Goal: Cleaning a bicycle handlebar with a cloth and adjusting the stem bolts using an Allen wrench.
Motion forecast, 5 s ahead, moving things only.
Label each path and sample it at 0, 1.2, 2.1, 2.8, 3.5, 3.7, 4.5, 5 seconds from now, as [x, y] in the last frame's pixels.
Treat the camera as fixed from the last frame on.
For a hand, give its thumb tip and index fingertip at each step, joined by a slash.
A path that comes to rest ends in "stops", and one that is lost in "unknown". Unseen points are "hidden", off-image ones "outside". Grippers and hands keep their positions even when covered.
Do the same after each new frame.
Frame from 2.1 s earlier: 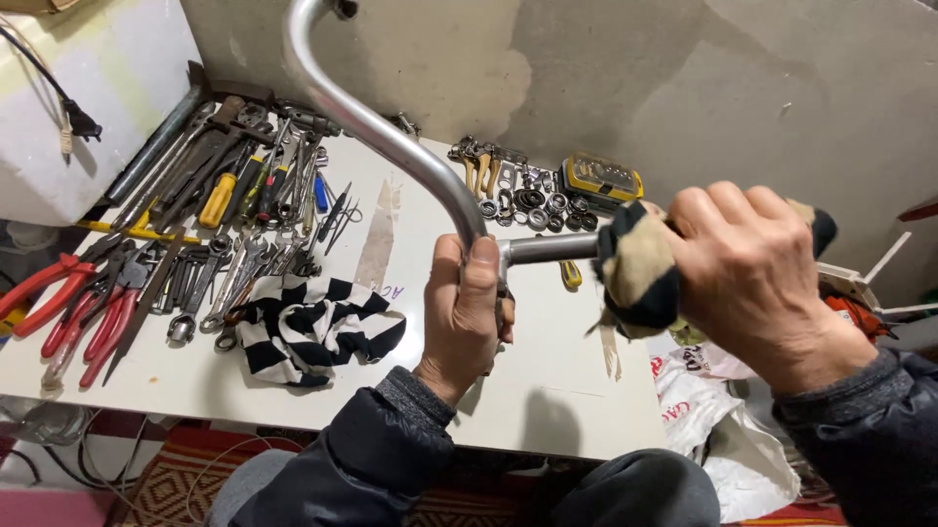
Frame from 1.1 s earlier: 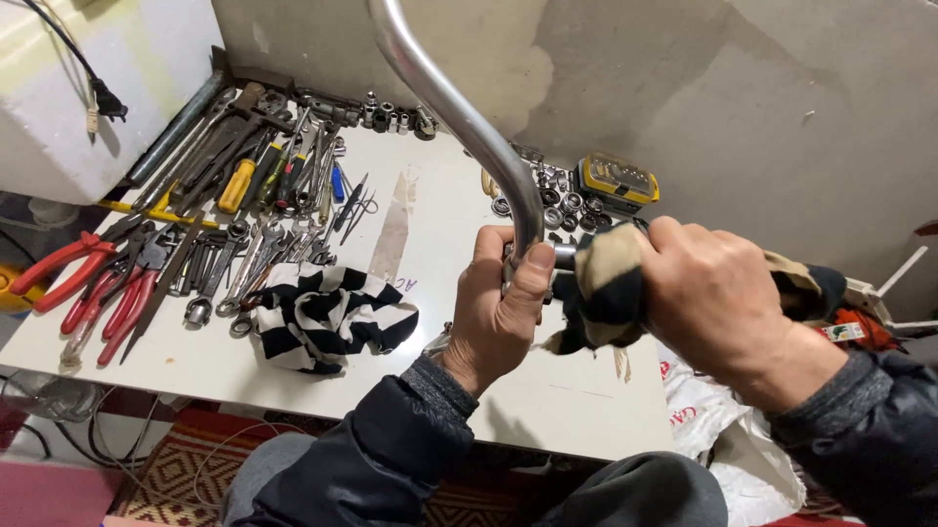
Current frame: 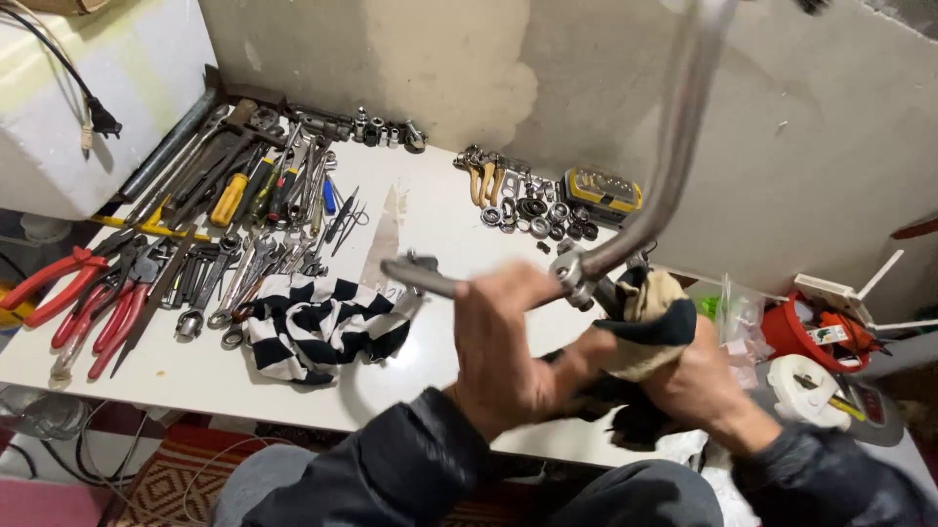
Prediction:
silver bicycle handlebar with stem: [573, 275] [535, 253] [530, 295] [527, 294] [517, 288] [520, 291] [494, 282] [511, 295]
black and beige checkered cloth: [645, 337] [572, 369] [562, 367] [656, 342] [550, 320] [613, 320] [588, 329] [534, 345]
left hand: [609, 341]/[556, 276] [533, 221]/[548, 231] [569, 277]/[559, 292] [530, 253]/[532, 268] [523, 245]/[524, 260] [532, 246]/[531, 259] [502, 235]/[505, 265] [528, 252]/[529, 274]
right hand: [601, 345]/[615, 313] [685, 419]/[631, 418] [566, 352]/[571, 341] [653, 336]/[663, 330] [576, 281]/[582, 294] [625, 301]/[633, 299] [617, 300]/[613, 297] [541, 311]/[547, 318]

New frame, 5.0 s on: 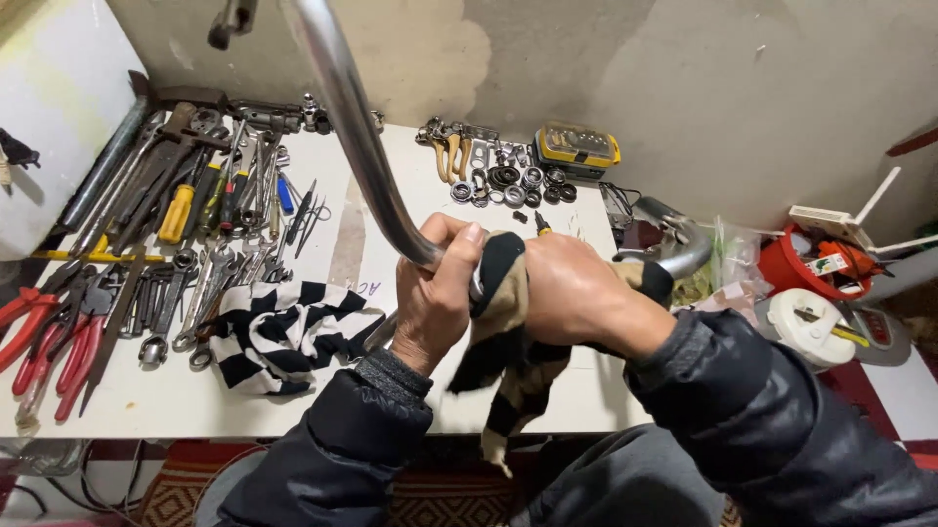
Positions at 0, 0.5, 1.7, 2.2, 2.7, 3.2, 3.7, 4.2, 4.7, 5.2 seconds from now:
silver bicycle handlebar with stem: [466, 275] [459, 273] [476, 276] [498, 287] [497, 278] [494, 279] [490, 279] [488, 276] [488, 277] [494, 282]
black and beige checkered cloth: [503, 322] [492, 293] [670, 235] [615, 253] [631, 272] [631, 265] [667, 279] [666, 271] [651, 250] [656, 256]
left hand: [477, 226]/[484, 248] [465, 219]/[474, 250] [476, 246]/[474, 233] [510, 270]/[501, 251] [501, 242]/[495, 232] [497, 242]/[493, 232] [491, 239]/[493, 232] [486, 236]/[488, 230] [484, 243]/[487, 235] [492, 244]/[493, 238]
right hand: [505, 286]/[516, 291] [505, 281]/[529, 286] [709, 184]/[681, 192] [621, 223]/[613, 222] [692, 245]/[644, 251] [662, 226]/[640, 227] [675, 238]/[673, 238] [680, 260]/[666, 248] [663, 253]/[656, 229] [652, 268]/[651, 229]

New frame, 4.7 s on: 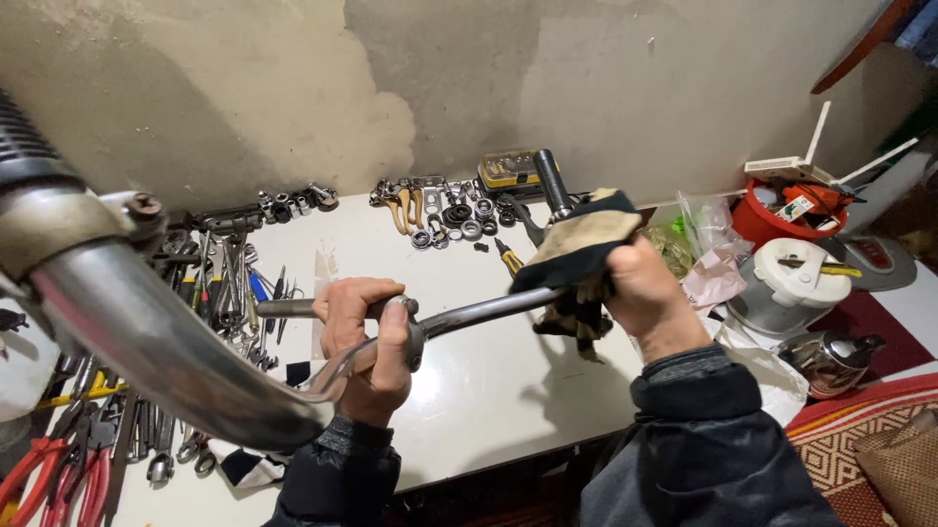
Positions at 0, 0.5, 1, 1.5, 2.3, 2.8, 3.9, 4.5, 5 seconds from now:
silver bicycle handlebar with stem: [412, 331] [416, 334] [418, 338] [423, 337] [363, 337] [359, 343] [387, 344] [361, 333] [373, 339]
black and beige checkered cloth: [579, 256] [590, 259] [550, 303] [558, 298] [626, 261] [610, 250] [612, 303] [616, 276] [611, 281]
left hand: [397, 301]/[403, 292] [402, 302]/[407, 294] [406, 304]/[410, 296] [413, 307]/[416, 300] [344, 304]/[369, 286] [345, 304]/[377, 296] [389, 306]/[405, 299] [347, 295]/[377, 292] [360, 312]/[384, 299]
right hand: [589, 257]/[578, 235] [589, 272]/[579, 235] [558, 242]/[564, 247] [547, 249]/[555, 244] [679, 218]/[647, 211] [644, 202]/[645, 218] [570, 253]/[580, 252] [661, 195]/[639, 228] [646, 245]/[622, 223]

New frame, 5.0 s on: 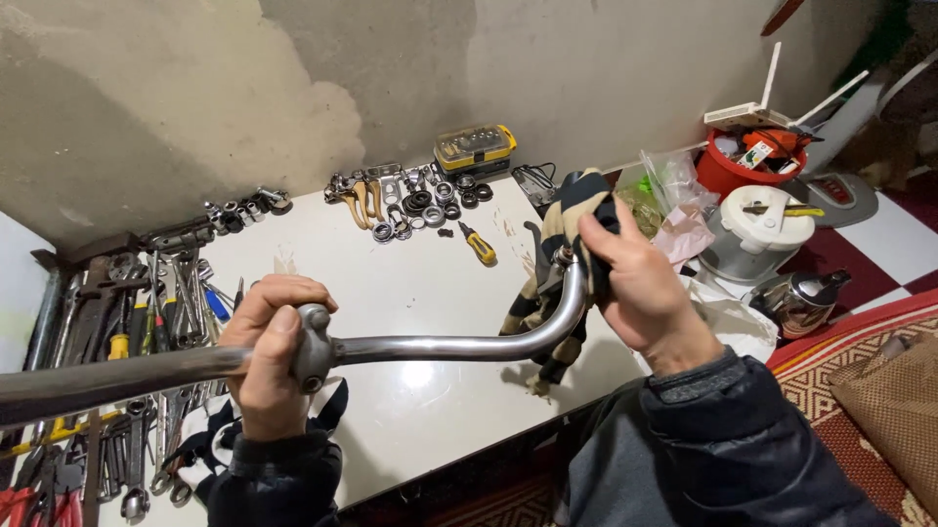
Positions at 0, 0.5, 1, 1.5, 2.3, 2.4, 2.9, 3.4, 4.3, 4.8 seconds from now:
silver bicycle handlebar with stem: [312, 351] [341, 347] [340, 338] [344, 339] [370, 328] [371, 331] [364, 332] [374, 327] [360, 337] [386, 317]
black and beige checkered cloth: [564, 256] [540, 302] [538, 296] [633, 182] outside outside [42, 412] [295, 330] [231, 336] [244, 359]
left hand: [293, 325]/[321, 306] [328, 311]/[345, 298] [323, 298]/[343, 291] [332, 302]/[360, 299] [389, 310]/[365, 297] [388, 307]/[366, 321] [372, 298]/[357, 313] [386, 299]/[366, 317] [404, 343]/[363, 290] [193, 376]/[45, 291]
right hand: [594, 215]/[570, 193] [550, 227]/[548, 247] [563, 216]/[559, 231] [690, 145]/[678, 128] [271, 191]/[267, 140] [288, 204]/[272, 146] [341, 206]/[313, 180] [356, 290]/[361, 246] [296, 258]/[304, 235] [308, 330]/[272, 294]

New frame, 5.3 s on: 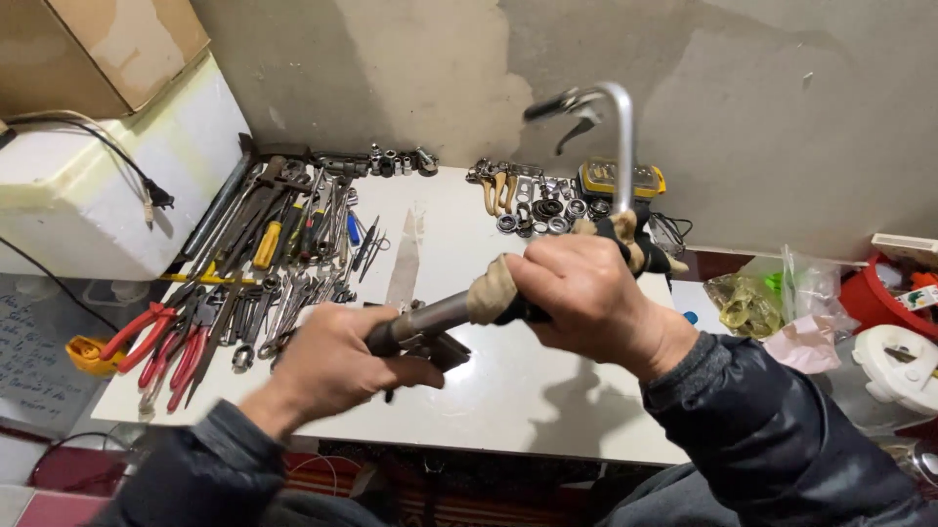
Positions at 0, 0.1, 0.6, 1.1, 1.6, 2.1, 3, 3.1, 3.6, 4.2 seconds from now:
silver bicycle handlebar with stem: [623, 231] [602, 222] [558, 199] [523, 202] [514, 211] [520, 215] [515, 215] [515, 212] [513, 206] [516, 205]
black and beige checkered cloth: [506, 288] [499, 285] [504, 272] [495, 274] [499, 281] [616, 305] [617, 350] stops
left hand: [455, 381]/[410, 372] [455, 390]/[438, 373] [506, 374]/[488, 380] [510, 364]/[491, 374] [519, 356]/[486, 387] [517, 360]/[496, 382] [522, 359]/[495, 356] [515, 359]/[491, 345] [473, 348]/[477, 332] [468, 341]/[486, 334]
right hand: [514, 270]/[500, 265] [511, 271]/[501, 262] [513, 255]/[501, 247] [497, 262]/[488, 252] [522, 273]/[486, 251] [646, 261]/[650, 250] [605, 294]/[622, 263] [604, 290]/[621, 261] [606, 277]/[614, 259] [634, 268]/[640, 252]

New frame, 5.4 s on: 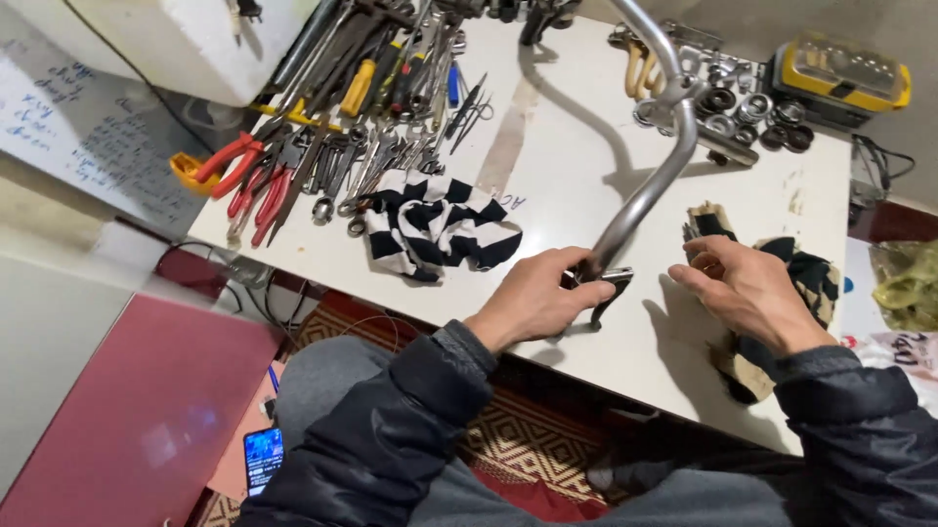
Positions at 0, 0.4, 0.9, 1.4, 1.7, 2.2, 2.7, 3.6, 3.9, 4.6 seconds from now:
black and white checkered cloth: [437, 225] [437, 225] [453, 221] [474, 196] [422, 153] [334, 142] [337, 160] [332, 182] [367, 201] [367, 201]
yellow and black screwdriver: [698, 249] [692, 257] [684, 267] [690, 274] [696, 270] [693, 267] [690, 264] [695, 266] [701, 268] [710, 270]
left hand: [606, 291]/[599, 274] [599, 297]/[589, 265] [432, 237]/[433, 208] [465, 189]/[455, 187] [408, 131]/[397, 135] [314, 117]/[304, 113] [301, 130]/[293, 129] [335, 193]/[321, 167] [348, 159]/[337, 180] [326, 197]/[320, 195]
right hand: [677, 275]/[689, 254] [672, 267]/[682, 246] [687, 251]/[696, 229] [695, 258]/[706, 235] [702, 258]/[710, 233] [698, 256]/[709, 237] [697, 257]/[707, 239] [711, 261]/[722, 243] [718, 263]/[729, 245] [720, 271]/[726, 267]

